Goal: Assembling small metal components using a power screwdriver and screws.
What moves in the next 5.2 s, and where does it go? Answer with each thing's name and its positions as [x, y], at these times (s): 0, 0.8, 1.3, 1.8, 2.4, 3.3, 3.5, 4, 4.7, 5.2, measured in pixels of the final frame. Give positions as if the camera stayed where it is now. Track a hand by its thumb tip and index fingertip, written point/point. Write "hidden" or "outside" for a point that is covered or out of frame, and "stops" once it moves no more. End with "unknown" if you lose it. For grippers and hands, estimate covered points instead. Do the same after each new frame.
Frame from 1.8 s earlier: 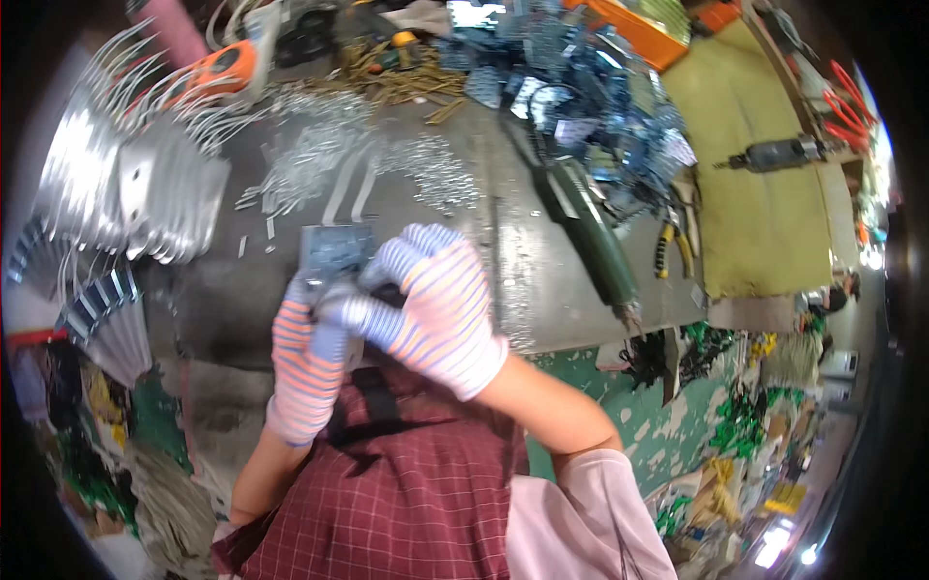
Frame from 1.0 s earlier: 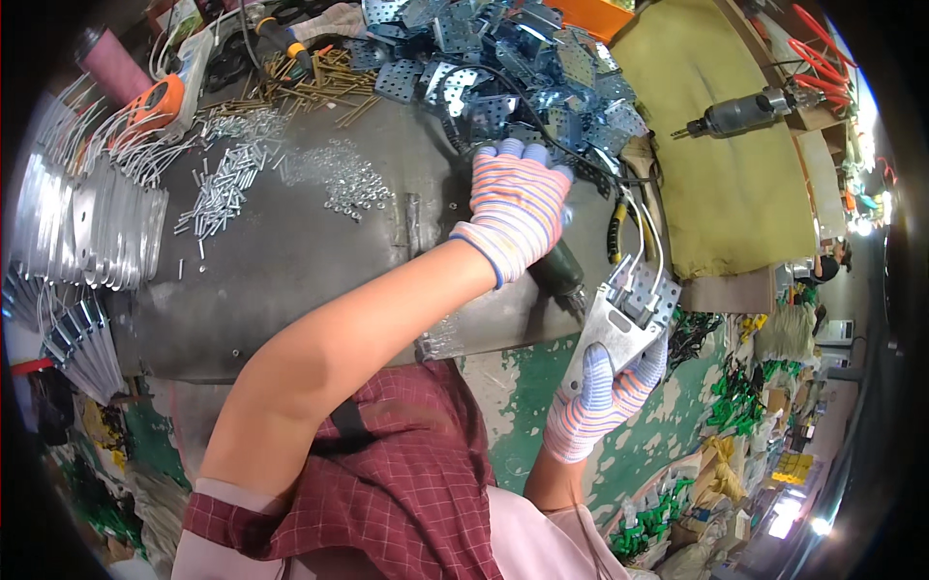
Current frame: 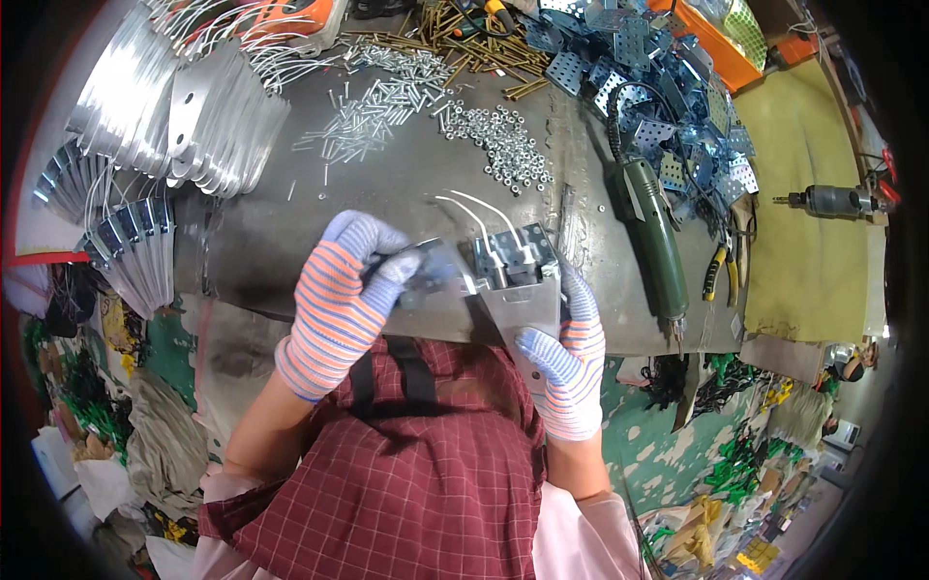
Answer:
perforated blue metal bracket: [433, 271] [491, 260] [504, 265] [522, 266] [526, 270] [532, 272] [521, 276] [520, 275] [527, 274] [526, 270]
green power screwdriver: [655, 239] [655, 239] [655, 239] [655, 239] [689, 327] [655, 333] stops
left hand: [411, 262]/[402, 256] [453, 249]/[436, 240] [478, 251]/[456, 238] [520, 301]/[515, 279] [517, 306]/[512, 285] [520, 310]/[520, 288] [482, 248]/[482, 230] [470, 169]/[466, 155] [494, 292]/[510, 281] [507, 302]/[506, 290]
right hand: [528, 337]/[560, 259] [514, 342]/[550, 263] [510, 348]/[537, 274] [630, 276]/[663, 244] [752, 334]/[730, 297] [698, 345]/[687, 305] [702, 348]/[687, 294] [705, 345]/[688, 289] [699, 341]/[688, 306] [700, 343]/[690, 304]

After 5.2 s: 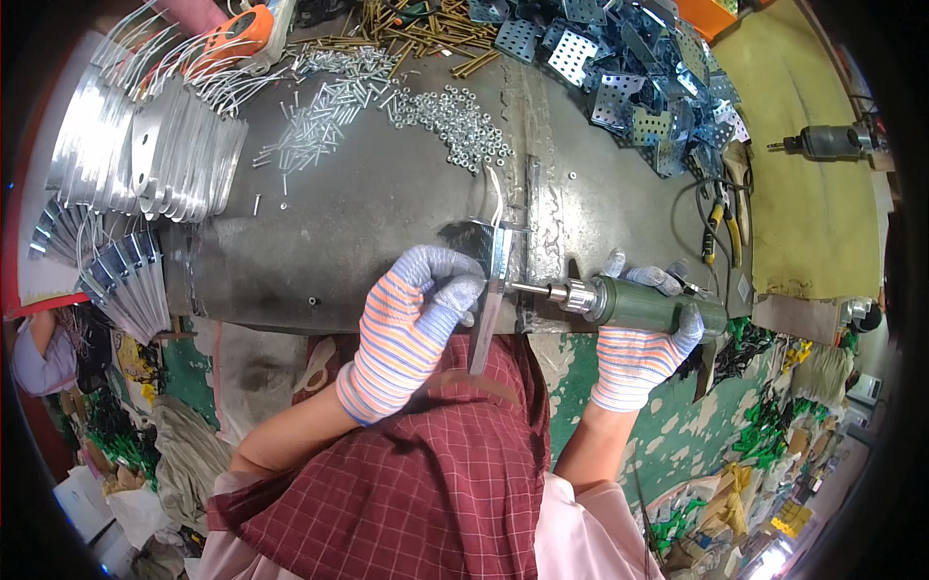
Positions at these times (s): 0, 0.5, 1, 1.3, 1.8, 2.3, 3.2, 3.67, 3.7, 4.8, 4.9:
aluminium heating plate with wires and bracket: [492, 297] [491, 290] [465, 290] [473, 275] [512, 271] [509, 265] stops
perforated blue metal bracket: [492, 252] [488, 254] [449, 250] [463, 297] [497, 309] [494, 306] [493, 308] [495, 306] [494, 307] [504, 304] [504, 304]
left hand: [475, 288]/[473, 276] [482, 312]/[458, 269] [457, 313]/[429, 265] [464, 340]/[446, 272] [442, 280]/[467, 269] [470, 183]/[474, 169] [476, 281]/[488, 271] [480, 290]/[487, 278] [481, 293]/[487, 280] [489, 295]/[485, 272] [490, 290]/[483, 269]
right hand: [699, 313]/[684, 270] [715, 326]/[703, 272] [685, 300]/[668, 251] [719, 320]/[697, 267] [705, 321]/[684, 287] [706, 321]/[684, 271] [702, 316]/[686, 275] [701, 316]/[684, 268] [701, 316]/[683, 266] [704, 311]/[683, 254] [703, 310]/[681, 255]

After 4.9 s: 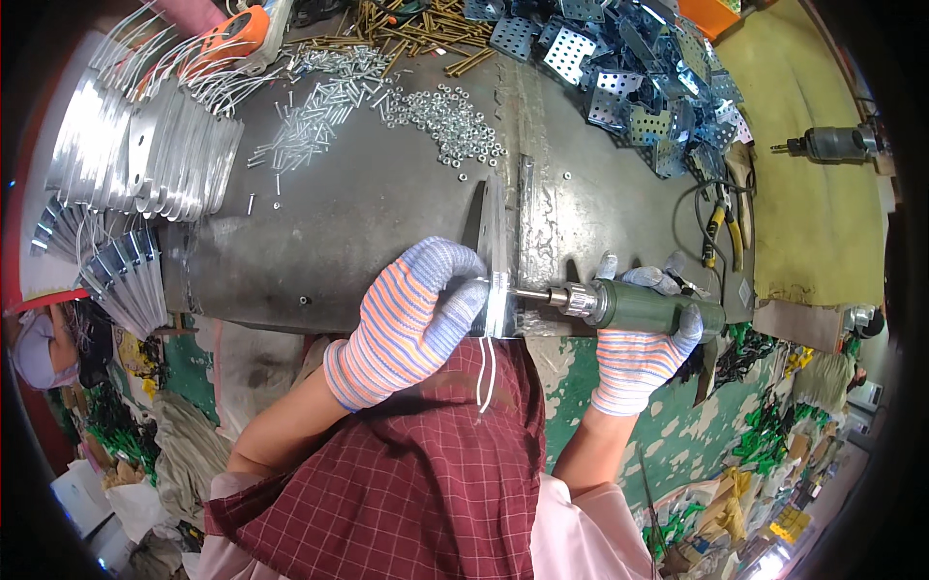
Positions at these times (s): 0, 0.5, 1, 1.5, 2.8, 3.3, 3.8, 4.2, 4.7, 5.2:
aluminium heating plate with wires and bracket: [498, 264] [493, 263] [493, 264] [467, 260] [448, 248] [452, 282] [444, 279] [448, 250] [461, 262] [468, 260]
perforated blue metal bracket: [492, 306] [489, 305] [486, 305] [455, 301] [443, 283] [441, 286] [440, 289] [439, 292] [453, 302] [460, 302]
green power screwdriver: [644, 307] [643, 303] [641, 302] [731, 326] hidden [653, 231] stops
small silver screw: hidden hidden hidden hidden hidden [215, 245] [184, 277] stops
small silver screw: hidden hidden hidden hidden [273, 198] [277, 196] [282, 193] [466, 274] [475, 277] [484, 280]
left hand: [478, 292]/[471, 270] [480, 275]/[468, 260] [458, 290]/[459, 272] [441, 282]/[444, 268] [446, 313]/[443, 251] [451, 309]/[446, 260] [444, 314]/[443, 256] [447, 328]/[432, 256] [464, 346]/[446, 272] [473, 349]/[455, 269]
right hand: [700, 315]/[679, 257] [699, 308]/[680, 288] [700, 308]/[681, 285] [777, 336]/[749, 277] [482, 267]/[478, 250] [225, 236]/[228, 217] [284, 199]/[287, 178] [476, 286]/[487, 262] [466, 271]/[488, 270] [571, 245]/[578, 242]

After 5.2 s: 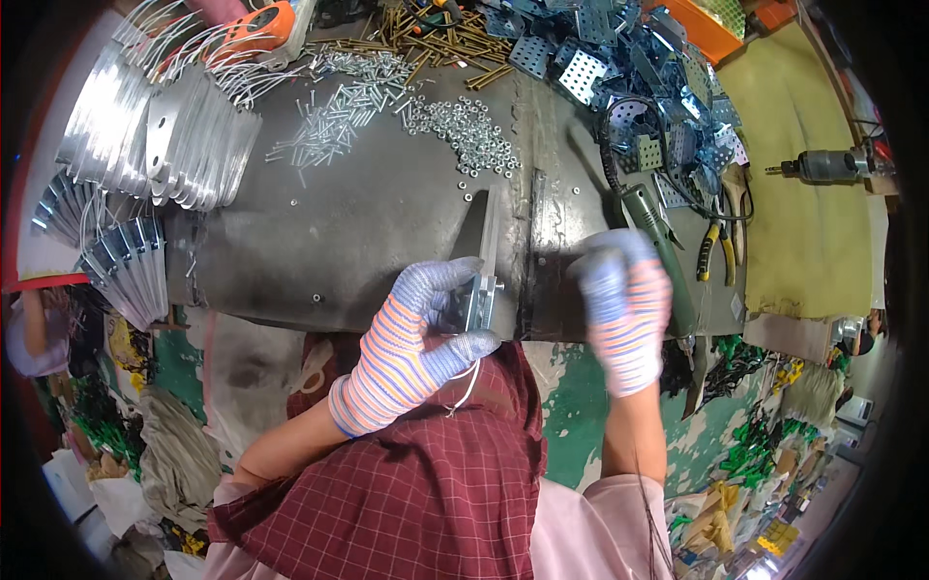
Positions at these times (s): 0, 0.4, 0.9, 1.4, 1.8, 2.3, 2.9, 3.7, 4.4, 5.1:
perforated blue metal bracket: [476, 304] [464, 301] [467, 307] [467, 306] [472, 308] [491, 308] [487, 307] [486, 309] [484, 309] [498, 267]
green power screwdriver: [660, 249] [687, 244] [652, 308] [640, 303] [640, 305] [642, 308] [641, 302] [643, 307] [655, 312] [629, 197]
left hand: [487, 351]/[473, 273] [476, 339]/[461, 265] [477, 344]/[465, 271] [477, 348]/[463, 272] [485, 353]/[472, 272] [441, 204]/[440, 178] [443, 247]/[447, 230] [465, 282]/[480, 271] [475, 287]/[474, 284] [451, 294]/[458, 274]
right hand: [583, 255]/[588, 254] [668, 255]/[693, 219] [720, 312]/[692, 256] [709, 306]/[682, 250] [703, 308]/[681, 257] [702, 312]/[684, 267] [706, 309]/[680, 253] [702, 308]/[687, 264] [718, 324]/[709, 260] [633, 243]/[655, 188]

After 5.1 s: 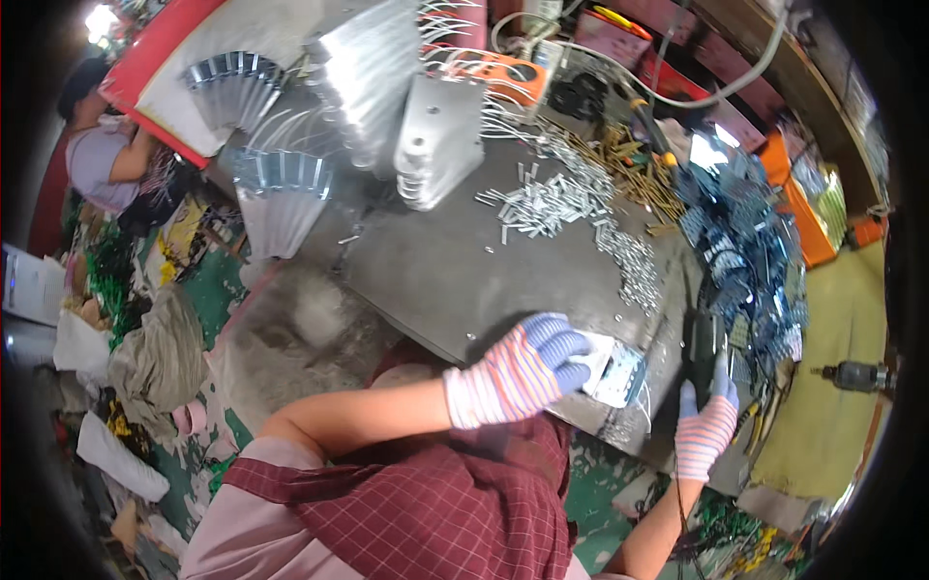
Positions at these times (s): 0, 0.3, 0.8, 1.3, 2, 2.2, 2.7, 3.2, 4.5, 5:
aluminium heating plate with wires and bracket: [599, 367] [593, 348] [224, 203] [234, 205] hidden hidden hidden hidden hidden hidden
perforated blue metal bracket: [620, 374] [617, 348] [221, 174] [225, 182] hidden hidden hidden hidden hidden hidden
green power screwdriver: [705, 355] [708, 351] [702, 374] stops
aluminium heating plate with wires: hidden hidden hidden hidden [352, 83] [448, 245] [541, 334] [533, 363] [457, 305] [454, 310]
perforated blue metal bracket: [738, 362] [738, 362] [738, 362] [738, 362] [738, 362] [735, 359] [603, 359] [564, 318] [465, 249] [463, 255]
left hand: [570, 379]/[585, 367] [563, 376]/[573, 333] [255, 212]/[214, 196] [259, 249]/[204, 224] [392, 129]/[368, 88] [453, 271]/[457, 209] [539, 318]/[551, 300] [541, 344]/[562, 330] [443, 262]/[465, 260] [443, 269]/[459, 267]
right hand: [695, 391]/[728, 355] [704, 395]/[726, 372] [585, 373]/[596, 356] [581, 373]/[591, 356] [653, 394]/[662, 380] [738, 371]/[739, 372] [623, 378]/[640, 374] [587, 315]/[607, 307] [526, 291]/[531, 281] [499, 287]/[516, 293]

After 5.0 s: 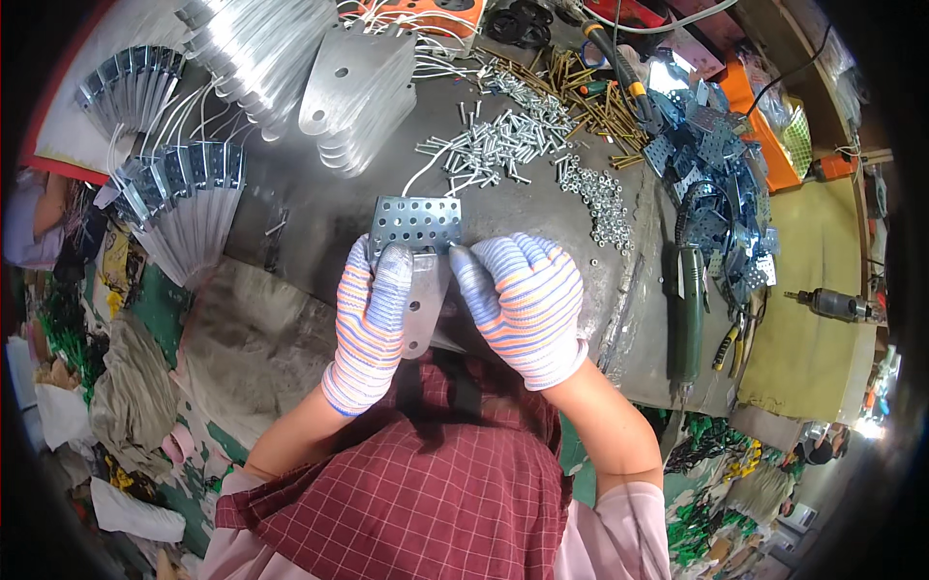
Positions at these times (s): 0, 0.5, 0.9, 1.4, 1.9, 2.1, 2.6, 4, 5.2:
aluminium heating plate with wires: [418, 293] [424, 293] [437, 270] [423, 281] [477, 273] [487, 275] [560, 292] [653, 359] [610, 348]
perforated blue metal bracket: [417, 225] [416, 217] [432, 240] [422, 207] [510, 235] [531, 245] [613, 247] [683, 313] [644, 313]
perforated blue metal bracket: hidden hidden hidden hidden hidden hidden hidden [573, 296] [612, 307]
left hand: [396, 248]/[414, 239] [392, 243]/[411, 230] [420, 271]/[420, 245] [401, 232]/[430, 231] [488, 276]/[491, 259] [495, 278]/[498, 254] [551, 281]/[560, 261] [562, 287]/[572, 268] [592, 314]/[588, 295]
right hand: [466, 256]/[487, 259] [481, 258]/[492, 273] [482, 266]/[490, 282] [520, 189]/[544, 177] [505, 281]/[519, 255] [521, 292]/[536, 266] [543, 343]/[590, 268] [652, 380]/[683, 323] [587, 384]/[633, 331]

